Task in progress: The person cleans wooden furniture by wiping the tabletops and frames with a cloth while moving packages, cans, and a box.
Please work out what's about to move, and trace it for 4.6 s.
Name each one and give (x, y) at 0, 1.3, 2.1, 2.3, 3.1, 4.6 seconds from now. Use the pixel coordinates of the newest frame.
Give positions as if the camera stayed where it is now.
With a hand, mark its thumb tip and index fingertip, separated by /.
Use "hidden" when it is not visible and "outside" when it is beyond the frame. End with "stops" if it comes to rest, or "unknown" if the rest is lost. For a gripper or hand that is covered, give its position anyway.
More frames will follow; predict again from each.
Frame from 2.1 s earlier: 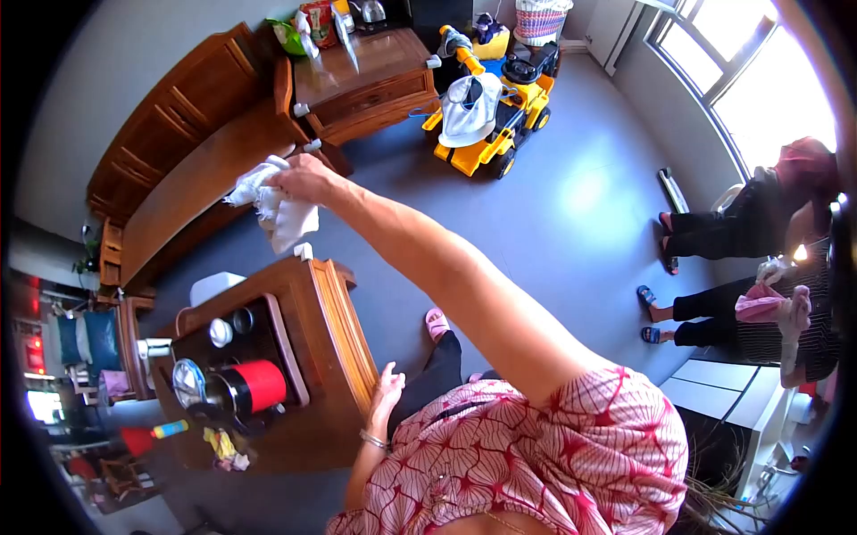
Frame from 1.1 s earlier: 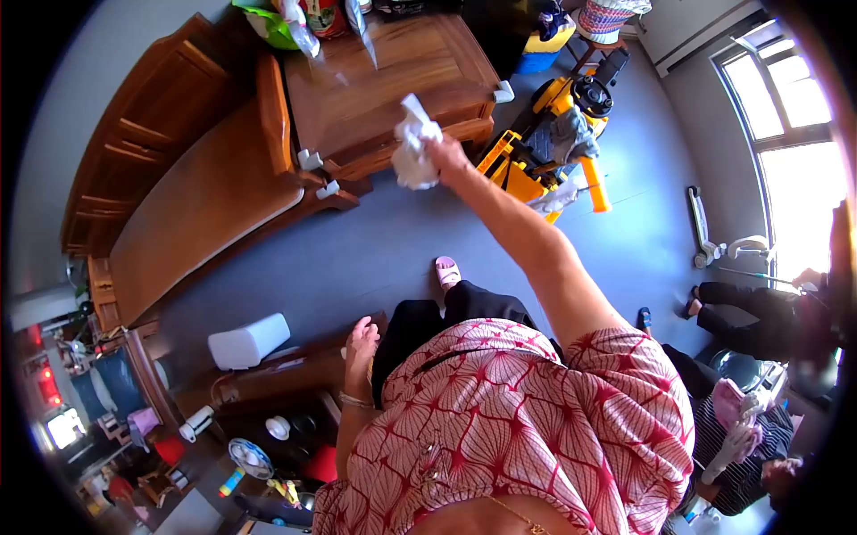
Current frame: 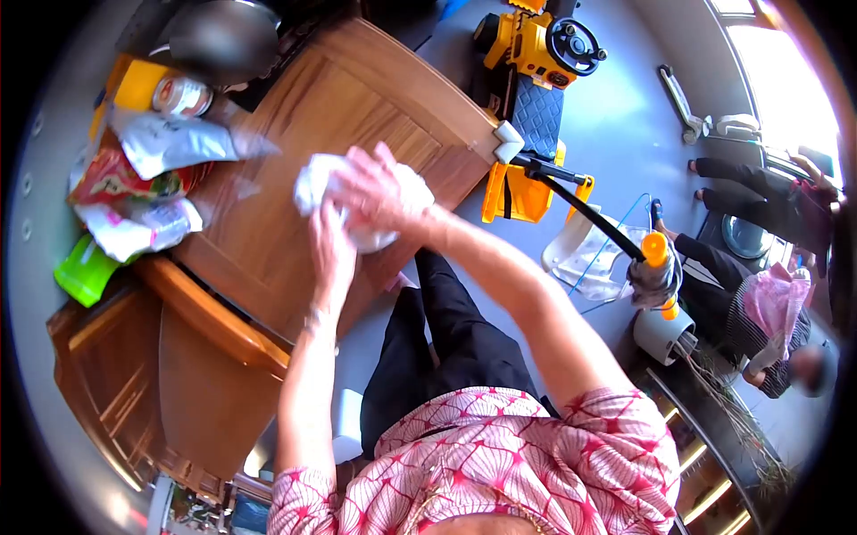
white cloth: (359, 203) (323, 132) (435, 137) (413, 156) (463, 188) (368, 289)
left hand: (346, 217)/(333, 192) (320, 308)/(272, 281) (323, 322)/(269, 281) (325, 323)/(269, 281) (354, 255)/(339, 217) unknown
right hand: (355, 226)/(329, 193) (303, 164)/(303, 120) (426, 145)/(424, 101) (384, 185)/(402, 145) (487, 194)/(469, 184) (364, 285)/(371, 270)

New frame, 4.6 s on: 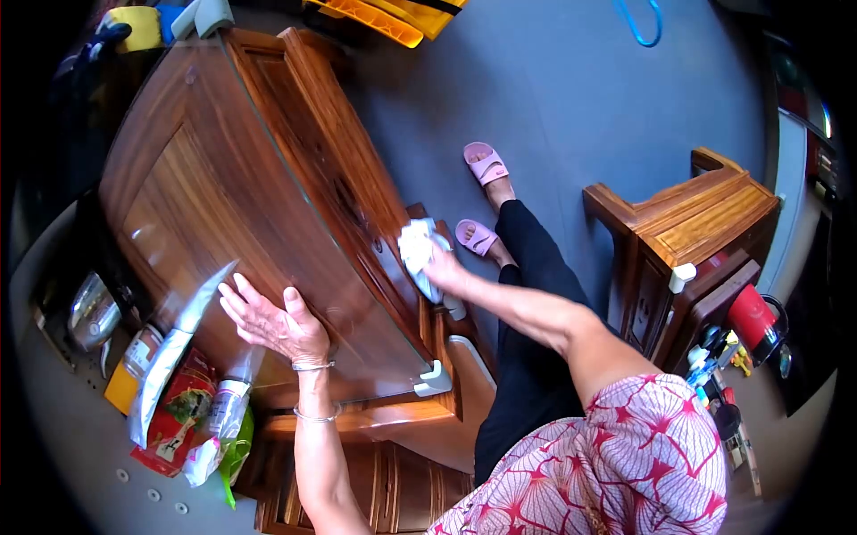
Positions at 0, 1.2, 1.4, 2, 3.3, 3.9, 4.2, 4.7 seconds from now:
white cloth: (420, 254) (367, 217) (326, 140) (375, 280) (455, 304) (422, 229) (405, 205) (417, 232)
right hand: (410, 258)/(403, 234) (365, 229)/(349, 212) (318, 192)/(316, 169) (374, 337)/(362, 276) (479, 306)/(472, 287) (421, 245)/(414, 231) (405, 209)/(408, 209) (422, 237)/(417, 237)

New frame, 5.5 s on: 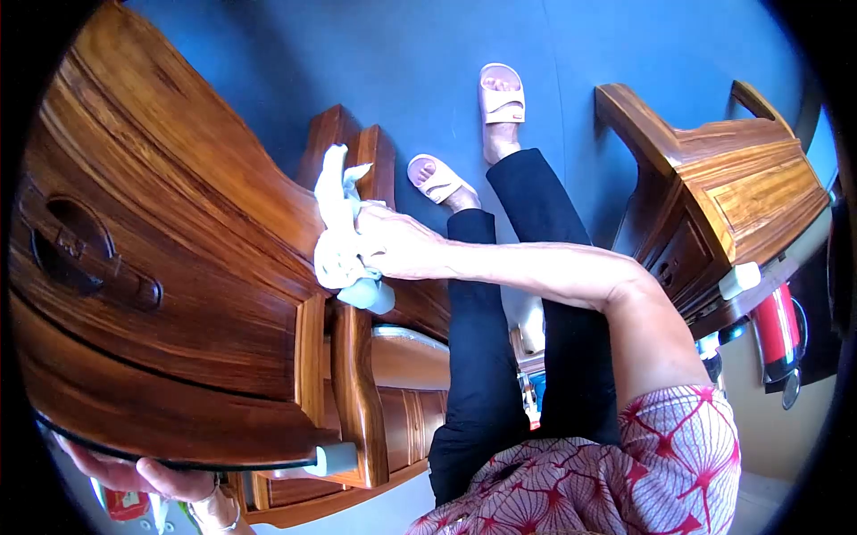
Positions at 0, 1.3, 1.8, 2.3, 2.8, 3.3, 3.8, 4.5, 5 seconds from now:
white cloth: (340, 230) (395, 257) (333, 321) (341, 365) hidden (72, 218) hidden hidden (72, 455)
right hand: (363, 245)/(362, 227) (392, 254)/(383, 260) (339, 371)/(324, 337) (345, 414)/(335, 385) unknown

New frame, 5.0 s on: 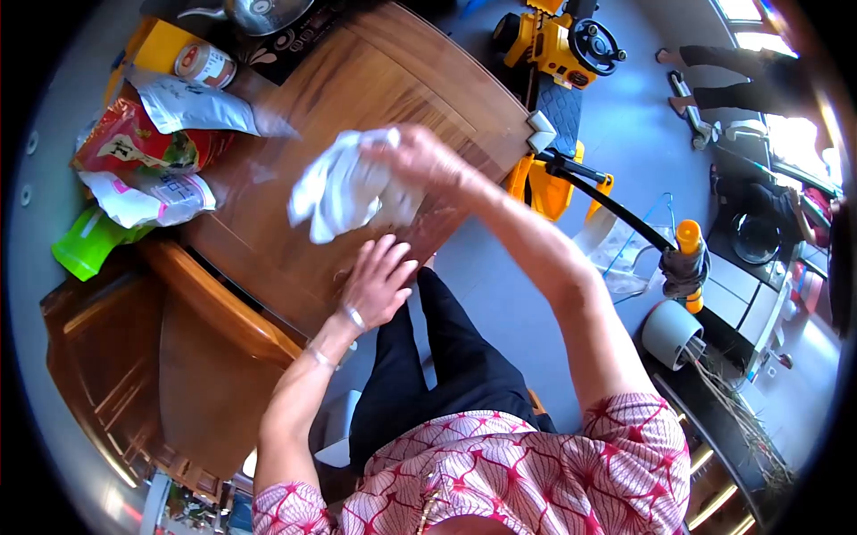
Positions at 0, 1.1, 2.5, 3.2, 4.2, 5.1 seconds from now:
white cloth: (345, 185) (346, 272) (401, 171) (341, 246) (362, 124) (358, 122)
white and green plastic packages: (127, 214) (127, 214) (127, 214) (127, 214) (122, 212) (91, 250)
left hand: (401, 291)/(407, 263) (278, 328)/(240, 321) (270, 331)/(241, 321) (273, 332)/(240, 324) (171, 213)/(162, 212) (101, 237)/(90, 265)
right hand: (363, 154)/(368, 143) (367, 303)/(329, 296) (409, 176)/(387, 152) (364, 283)/(331, 266) (349, 167)/(330, 129) (351, 164)/(332, 127)

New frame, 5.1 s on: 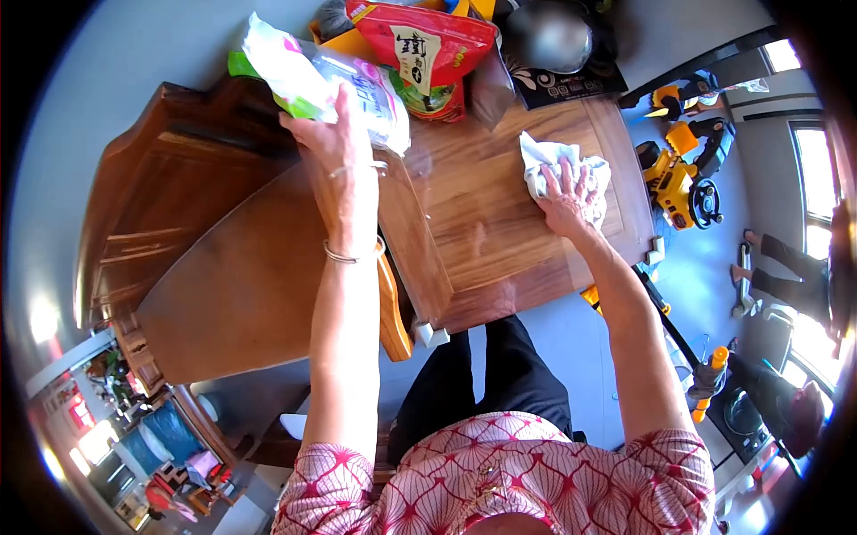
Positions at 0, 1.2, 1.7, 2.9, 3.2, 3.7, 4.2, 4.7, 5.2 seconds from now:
white and green plastic packages: (324, 88) (183, 282) (273, 209) (306, 190) (316, 184) stops
red and silver tea packages: (428, 56) (428, 56) (428, 56) (456, 62) (484, 70) (514, 84) (353, 212) (242, 312) (314, 275)
left hand: (343, 89)/(287, 100) (162, 317)/(169, 308) (261, 232)/(255, 226) (407, 36)/(435, 11) (436, 53)/(444, 61) (484, 69)/(493, 71) (206, 276)/(191, 268) (223, 318)/(216, 313) (298, 282)/(295, 279)

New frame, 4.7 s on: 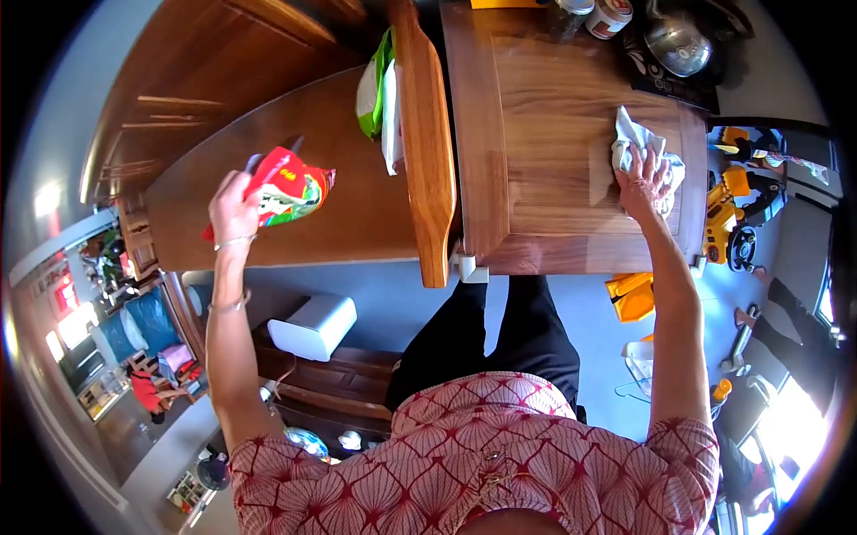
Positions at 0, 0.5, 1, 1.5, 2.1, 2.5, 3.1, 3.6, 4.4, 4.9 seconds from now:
white cloth: (644, 160) (643, 157) (645, 161) (646, 166) (647, 164) (648, 165) (620, 199) (617, 197) (622, 201) (617, 196)
red and silver tea packages: (284, 187) (375, 170) (383, 170) (435, 148) stops
clear jar with silver lid: (570, 13) (570, 13) (570, 13) (570, 13) (565, 17) (630, 106) (699, 134) stops
white and red pull-tab can: (609, 16) (609, 16) (609, 16) (609, 16) (609, 16) (609, 16) (609, 16) (605, 13) (649, 116) (642, 116)
left hand: (255, 191)/(250, 183) (349, 175)/(349, 170) (373, 176)/(369, 148) (476, 69)/(474, 32) (584, 32)/outside (636, 120)/(648, 79) (690, 149)/(714, 112) (628, 31)/outside (666, 137)/(680, 94) outside
right hand: (619, 173)/(631, 146) (620, 172)/(632, 146) (618, 174)/(633, 147) (618, 175)/(632, 148) (621, 174)/(633, 148) (615, 179)/(630, 151) (588, 224)/(598, 189) stops

